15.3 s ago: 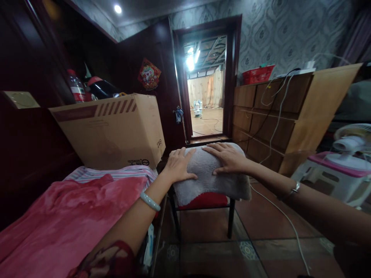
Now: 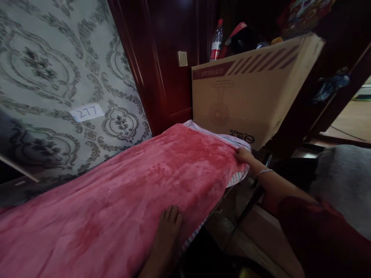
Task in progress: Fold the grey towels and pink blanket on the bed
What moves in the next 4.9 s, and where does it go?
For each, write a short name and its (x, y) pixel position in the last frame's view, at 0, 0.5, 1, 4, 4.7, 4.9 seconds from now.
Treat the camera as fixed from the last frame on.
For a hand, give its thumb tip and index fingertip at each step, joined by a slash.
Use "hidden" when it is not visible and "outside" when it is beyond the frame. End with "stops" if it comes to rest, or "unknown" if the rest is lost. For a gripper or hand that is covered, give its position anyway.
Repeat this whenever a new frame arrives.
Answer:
pink fleece blanket: (119, 201) (124, 196) (121, 213) (143, 220) (147, 215) (146, 217)
left hand: (180, 236)/(182, 215) (176, 223)/(181, 221) (170, 227)/(172, 214) outside outside outside
right hand: (236, 154)/(235, 156) (248, 144)/(245, 141) (233, 147)/(231, 144) (157, 187)/(156, 188) (127, 210)/(124, 215) (125, 214)/(123, 214)

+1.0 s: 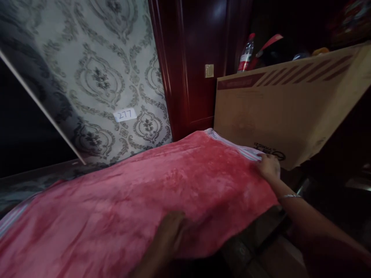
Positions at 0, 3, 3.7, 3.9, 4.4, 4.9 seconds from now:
pink fleece blanket: (139, 202) (157, 214) (160, 210) (159, 213) (156, 214) (154, 213)
left hand: (181, 228)/(183, 216) outside (15, 263)/(25, 254) (5, 275)/(18, 264) outside outside
right hand: (256, 160)/(255, 156) (172, 187)/(171, 187) (143, 202)/(141, 206) (142, 205)/(140, 204) (142, 200)/(141, 204) (141, 198)/(139, 201)

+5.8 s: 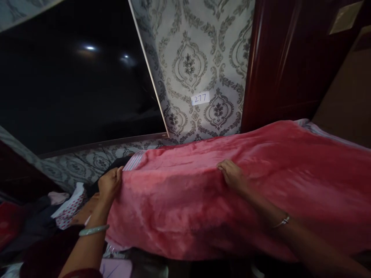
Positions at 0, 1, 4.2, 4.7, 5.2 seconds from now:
pink fleece blanket: (238, 189) (248, 196) (236, 182) (241, 180) (238, 174)
left hand: (120, 169)/(120, 177) (132, 198)/(133, 191) (164, 143)/(164, 144) (155, 159)/(154, 160) unknown
right hand: (220, 167)/(216, 170) (230, 172)/(227, 176) (275, 128)/(274, 129) unknown

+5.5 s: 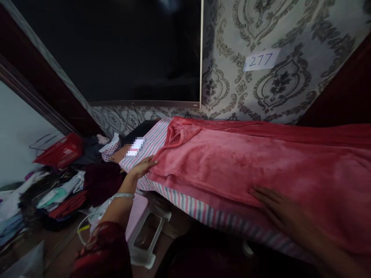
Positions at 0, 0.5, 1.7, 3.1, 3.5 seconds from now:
pink fleece blanket: (272, 170) (279, 172) (291, 181) (269, 175) (265, 167)
left hand: (161, 162)/(161, 158) (159, 163)/(157, 164) (160, 157)/(157, 159) (164, 148)/(161, 152) (179, 131)/(179, 135)
right hand: (261, 204)/(248, 193) (279, 210)/(264, 200) (270, 220)/(263, 197) (251, 183)/(245, 184) (243, 177)/(237, 179)

